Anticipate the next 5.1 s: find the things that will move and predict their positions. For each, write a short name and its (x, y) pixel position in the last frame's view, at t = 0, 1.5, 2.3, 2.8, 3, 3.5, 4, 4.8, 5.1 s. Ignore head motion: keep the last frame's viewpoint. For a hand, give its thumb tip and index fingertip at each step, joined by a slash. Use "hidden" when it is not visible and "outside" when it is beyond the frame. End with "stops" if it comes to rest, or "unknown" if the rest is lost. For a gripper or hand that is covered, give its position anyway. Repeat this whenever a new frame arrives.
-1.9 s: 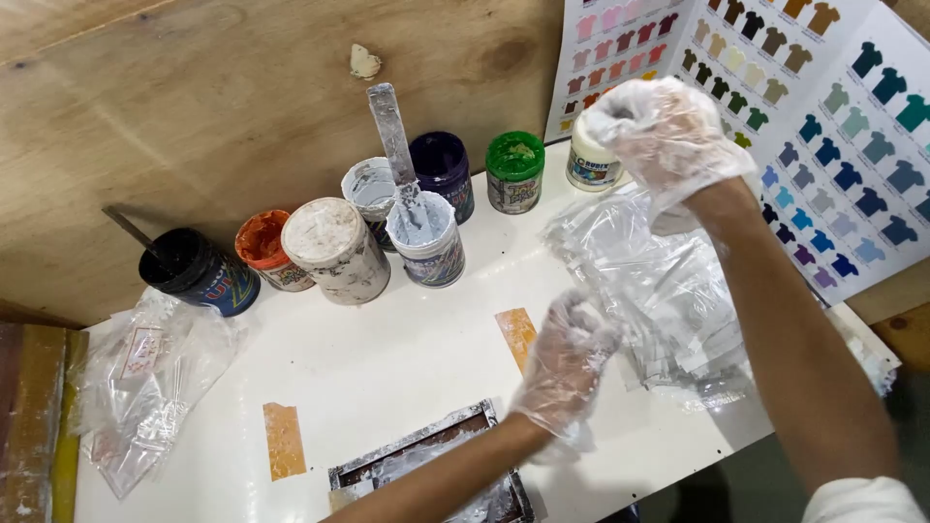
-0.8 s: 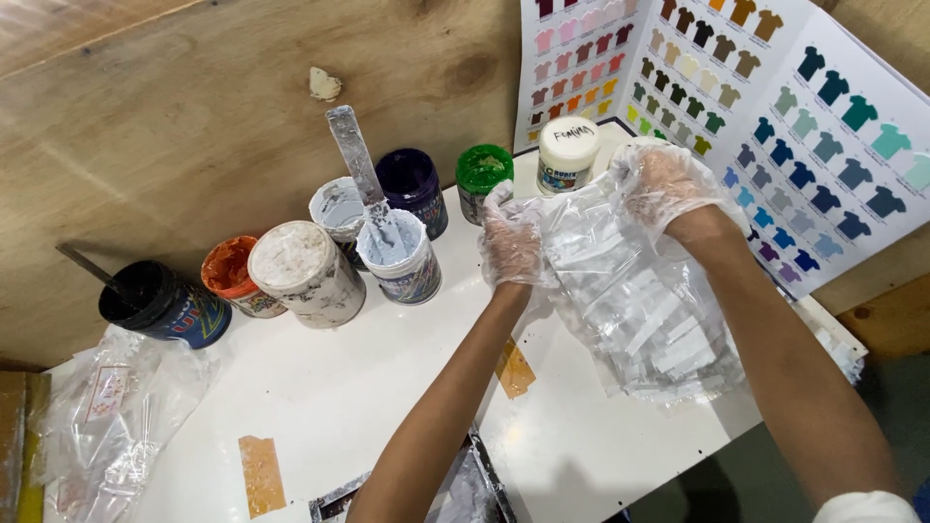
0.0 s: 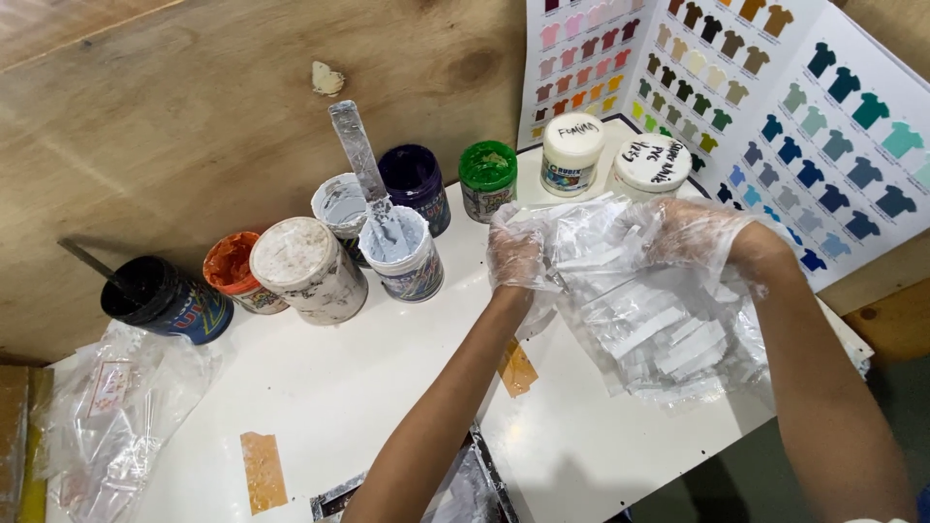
stack of clear plastic bags: (639, 298) (654, 289) (644, 297) (333, 389) stops
long clear plastic sleeve: hidden hidden hidden hidden hidden hidden (66, 448) (82, 468) (77, 454)
left hand: (540, 224)/(515, 204) (559, 224)/(535, 183) (545, 227)/(520, 215) (439, 239)/(448, 235) (349, 255)/(368, 260) (187, 306)/(192, 364) (9, 403)/(20, 397) outside/(9, 484) (12, 459)/outside
right hand: (645, 258)/(640, 217) (666, 216)/(672, 196) (629, 182)/(638, 182) (503, 119)/(498, 88) (342, 213)/(411, 65) (135, 331)/(205, 186) (84, 333)/(133, 198) (200, 280)/(220, 282) (198, 324)/(210, 318)

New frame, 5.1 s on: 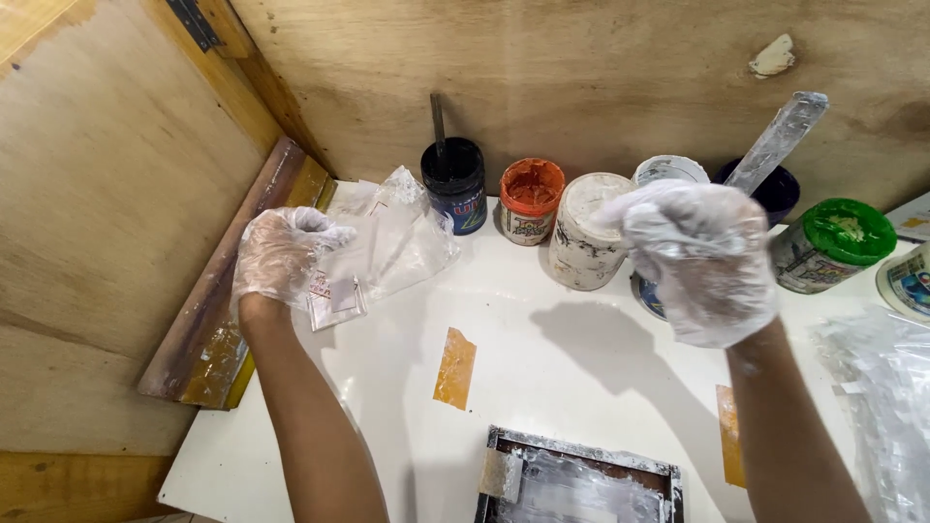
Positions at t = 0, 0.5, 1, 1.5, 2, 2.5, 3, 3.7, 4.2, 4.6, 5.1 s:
long clear plastic sleeve: (381, 259) (440, 273) (455, 258) (453, 268) (471, 260) (506, 293) (586, 305) (613, 248) (546, 221) (477, 218) (458, 222)
left hand: (351, 235)/(336, 238) (389, 222)/(380, 218) (388, 196)/(381, 194) (326, 193)/(323, 194) (298, 210)/(288, 216) (308, 224)/(302, 228) (327, 187)/(296, 183) (618, 277)/(598, 210) (506, 178)/(514, 195) (457, 156)/(465, 176) (387, 145)/(398, 165)
right hand: (612, 228)/(595, 225) (491, 269)/(493, 207) (516, 258)/(526, 254) (560, 247)/(566, 242) (600, 225)/(616, 230) (712, 235)/(719, 246) (675, 233)/(661, 230) (617, 265)/(592, 206) (622, 296)/(568, 199) (578, 327)/(572, 309) (614, 296)/(619, 302)

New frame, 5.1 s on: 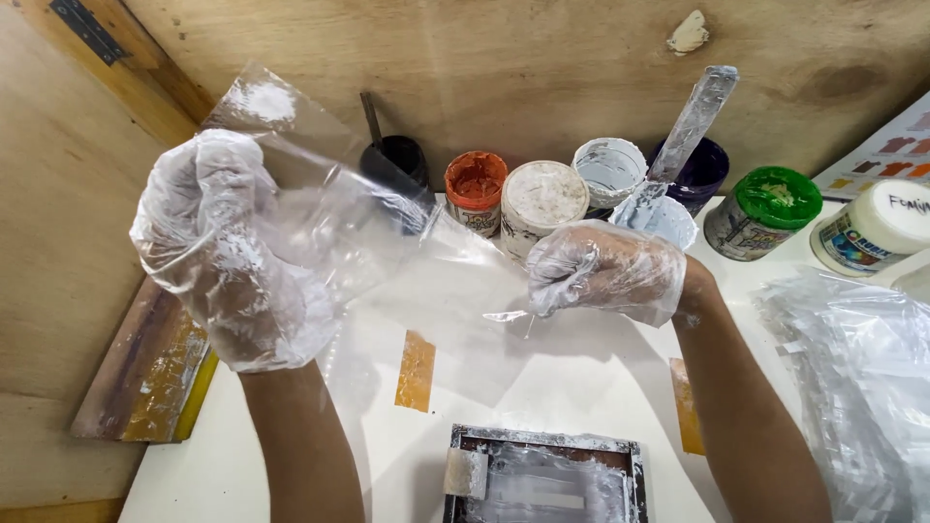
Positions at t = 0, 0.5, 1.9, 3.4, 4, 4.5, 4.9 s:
long clear plastic sleeve: (381, 232) (382, 228) (427, 214) (544, 336) (550, 368) stops
left hand: (291, 160)/(306, 180) (218, 151)/(249, 174) (208, 139)/(235, 145) (428, 338)/(426, 365) (441, 366)/(432, 382) (436, 379)/(417, 389) (425, 360)/(414, 374)
right hand: (549, 292)/(556, 296) (555, 291)/(549, 287) (590, 229)/(640, 246) (667, 334)/(678, 347) (683, 347)/(679, 352) (659, 354)/(679, 374) (679, 355)/(679, 345)

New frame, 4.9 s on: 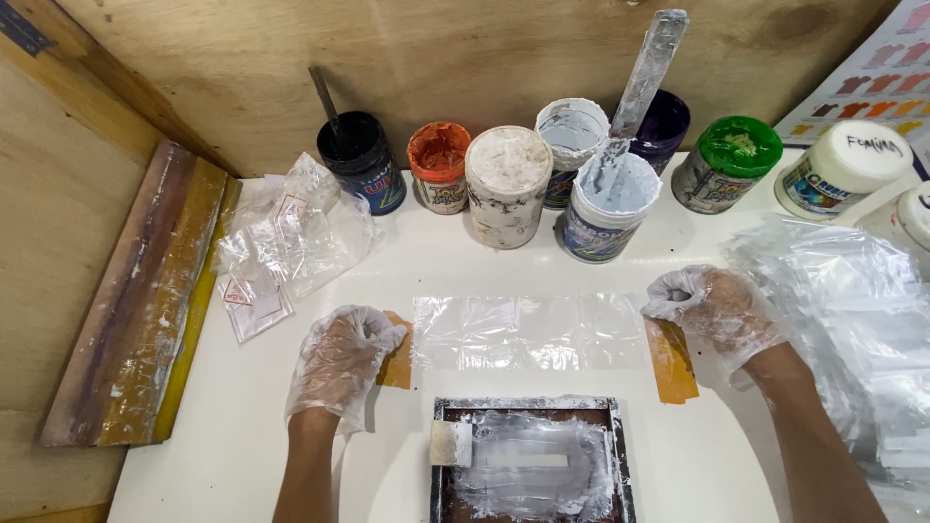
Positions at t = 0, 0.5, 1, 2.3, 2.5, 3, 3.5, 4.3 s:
small screen printing frame: (529, 461) (529, 461) (529, 461) (498, 421) (496, 365) (502, 326) (497, 319) (500, 347)
small ink-stained squeegee: (452, 443) (452, 443) (452, 443) (452, 443) (452, 443) (452, 443) (452, 443) (519, 261)
left hand: (399, 334)/(389, 348) (407, 298)/(420, 312) (553, 341)/(529, 312) (346, 258)/(366, 287) (339, 244)/(370, 268) (448, 276)/(419, 236) (439, 314)/(422, 275) (474, 303)/(439, 273)
right hand: (650, 307)/(650, 297) (670, 302)/(665, 308) (617, 179)/(545, 121) (519, 336)/(531, 351) (557, 331)/(566, 345) (534, 286)/(541, 296) (553, 250)/(567, 259) (532, 252)/(524, 237)

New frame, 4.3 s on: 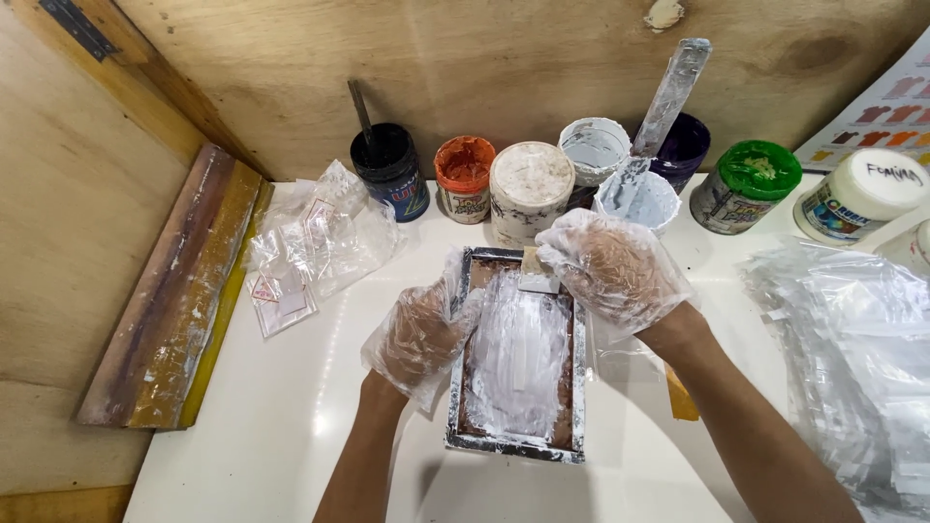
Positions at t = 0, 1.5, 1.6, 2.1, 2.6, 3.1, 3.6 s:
small screen printing frame: (519, 353) (435, 319) (436, 326) (433, 334) stops
small ink-stained squeegee: (541, 270) (589, 187) (588, 189) (573, 198) (562, 209) (491, 268) (454, 275)
left hand: (494, 309)/(461, 279) (365, 282)/(378, 298) (398, 287)/(402, 302) (407, 305)/(384, 302) (412, 307)/(394, 297) (411, 324)/(404, 296) (403, 294)/(392, 272)
right hand: (554, 262)/(547, 247) (609, 189)/(601, 186) (616, 188)/(605, 185) (604, 196)/(605, 183) (593, 206)/(591, 197) (502, 260)/(500, 251) (453, 280)/(454, 274)

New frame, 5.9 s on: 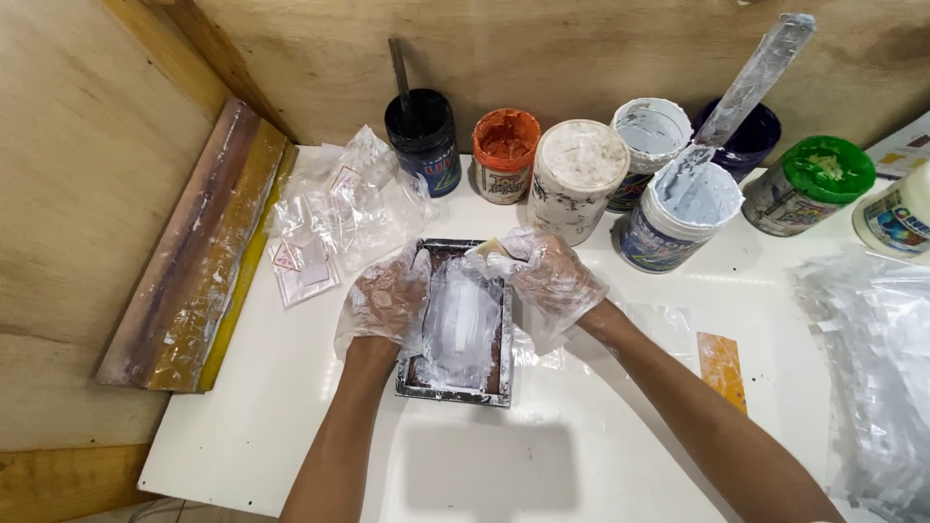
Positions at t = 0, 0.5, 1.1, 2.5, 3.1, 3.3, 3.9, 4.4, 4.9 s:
small screen printing frame: (458, 321) (457, 321) (461, 319) (451, 306) (370, 275) (377, 275) (382, 275) (384, 275) (397, 281)
small ink-stained squeegee: (488, 257) (466, 293) (458, 318) (534, 248) (543, 232) (553, 222) (525, 277) (499, 318) (648, 242)
left hand: (418, 290)/(407, 266) (421, 287)/(409, 271) (419, 281)/(403, 277) (423, 262)/(401, 269) (309, 262)/(306, 272) (324, 260)/(313, 267) (343, 238)/(328, 245) (338, 230)/(338, 250) (360, 232)/(347, 239)
right hand: (478, 260)/(478, 258) (468, 298)/(463, 294) (469, 324)/(465, 332) (542, 244)/(543, 255) (557, 228)/(552, 232) (567, 215)/(551, 215) (540, 254)/(531, 260) (535, 356)/(491, 301) (662, 260)/(642, 246)

